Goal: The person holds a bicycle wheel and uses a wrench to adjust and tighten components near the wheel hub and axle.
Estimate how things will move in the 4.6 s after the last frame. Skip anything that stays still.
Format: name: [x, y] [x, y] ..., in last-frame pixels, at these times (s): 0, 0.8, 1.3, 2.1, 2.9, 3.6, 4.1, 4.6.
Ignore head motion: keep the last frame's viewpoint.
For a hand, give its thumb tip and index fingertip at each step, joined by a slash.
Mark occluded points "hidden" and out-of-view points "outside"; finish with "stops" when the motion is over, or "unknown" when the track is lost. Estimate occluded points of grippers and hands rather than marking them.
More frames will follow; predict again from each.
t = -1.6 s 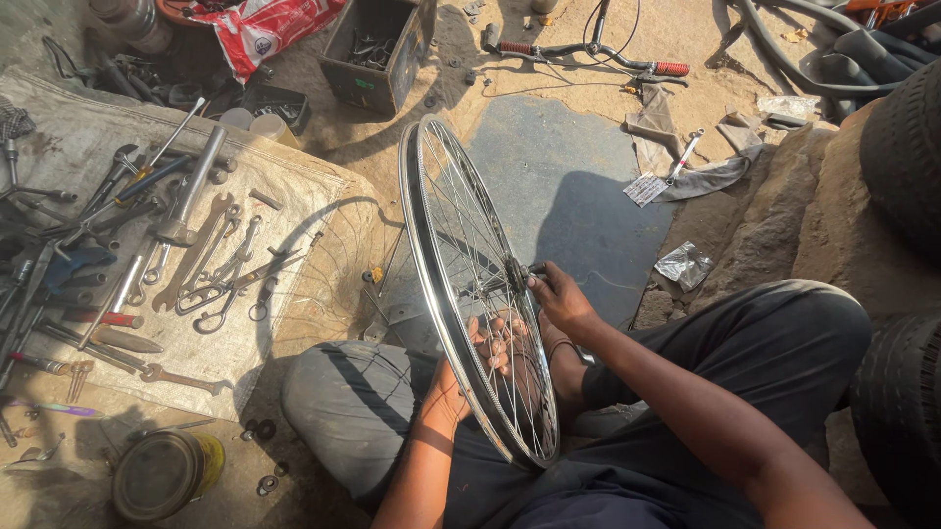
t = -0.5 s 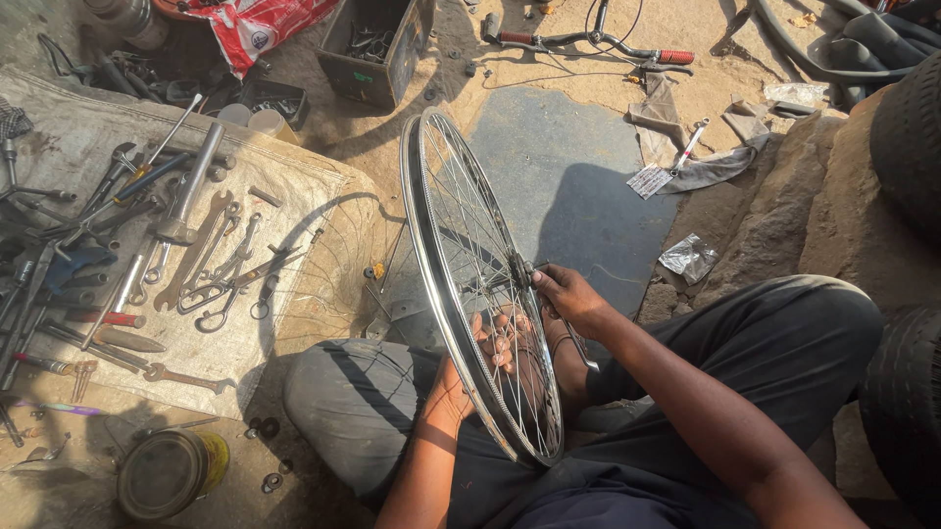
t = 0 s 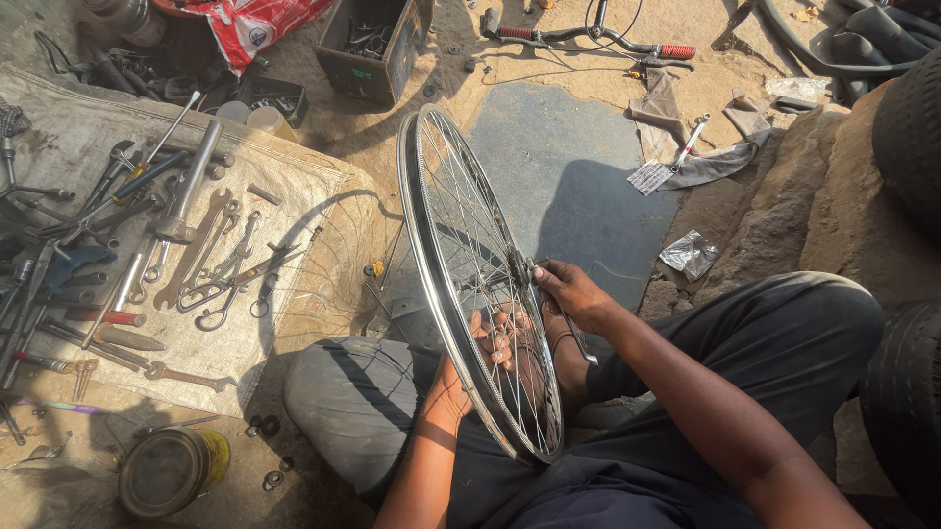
L-shaped steel socket wrench: [566, 317] [546, 220] [555, 285] [564, 297] [573, 297] [566, 300] stops
right hand: [535, 271]/[528, 280] [544, 229]/[538, 214] [552, 306]/[559, 307] [577, 327]/[585, 327] [574, 317]/[582, 309] [542, 262]/[545, 272] [542, 269]/[546, 268] [537, 270]/[541, 277]

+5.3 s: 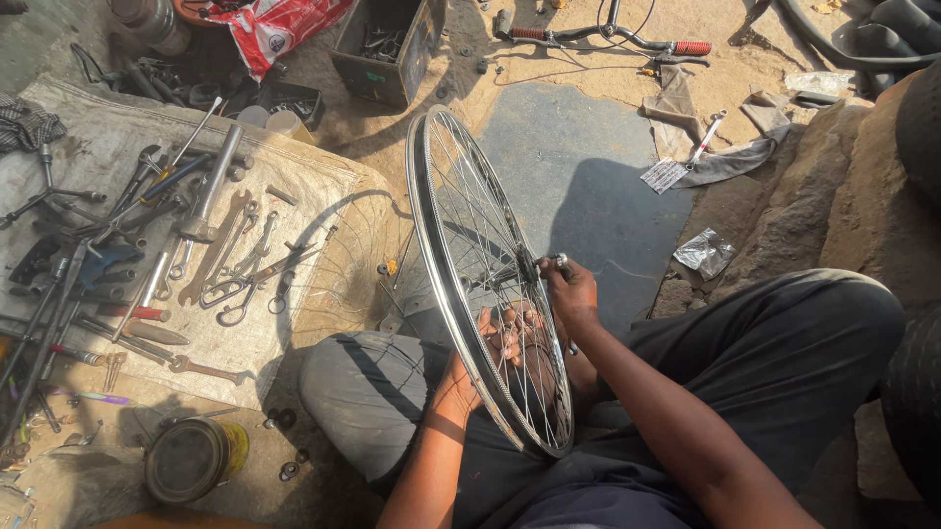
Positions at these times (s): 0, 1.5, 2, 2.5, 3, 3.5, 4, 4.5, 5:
L-shaped steel socket wrench: [566, 298] [571, 299] [581, 310] [576, 308] [571, 301] [579, 309] [584, 308] [576, 298] [575, 302]

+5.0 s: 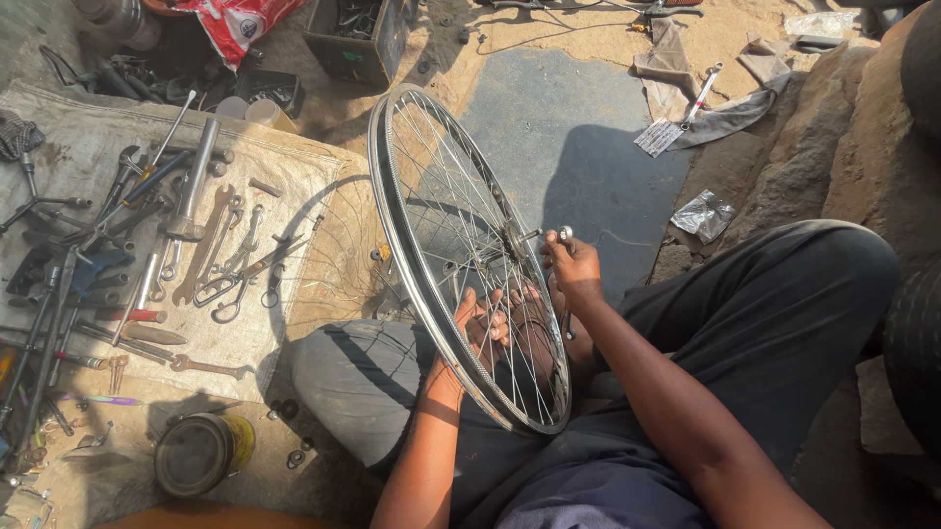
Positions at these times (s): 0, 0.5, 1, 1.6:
right hand: [550, 235]/[545, 254] [549, 236]/[544, 244] [548, 232]/[542, 239] [538, 227]/[530, 230]

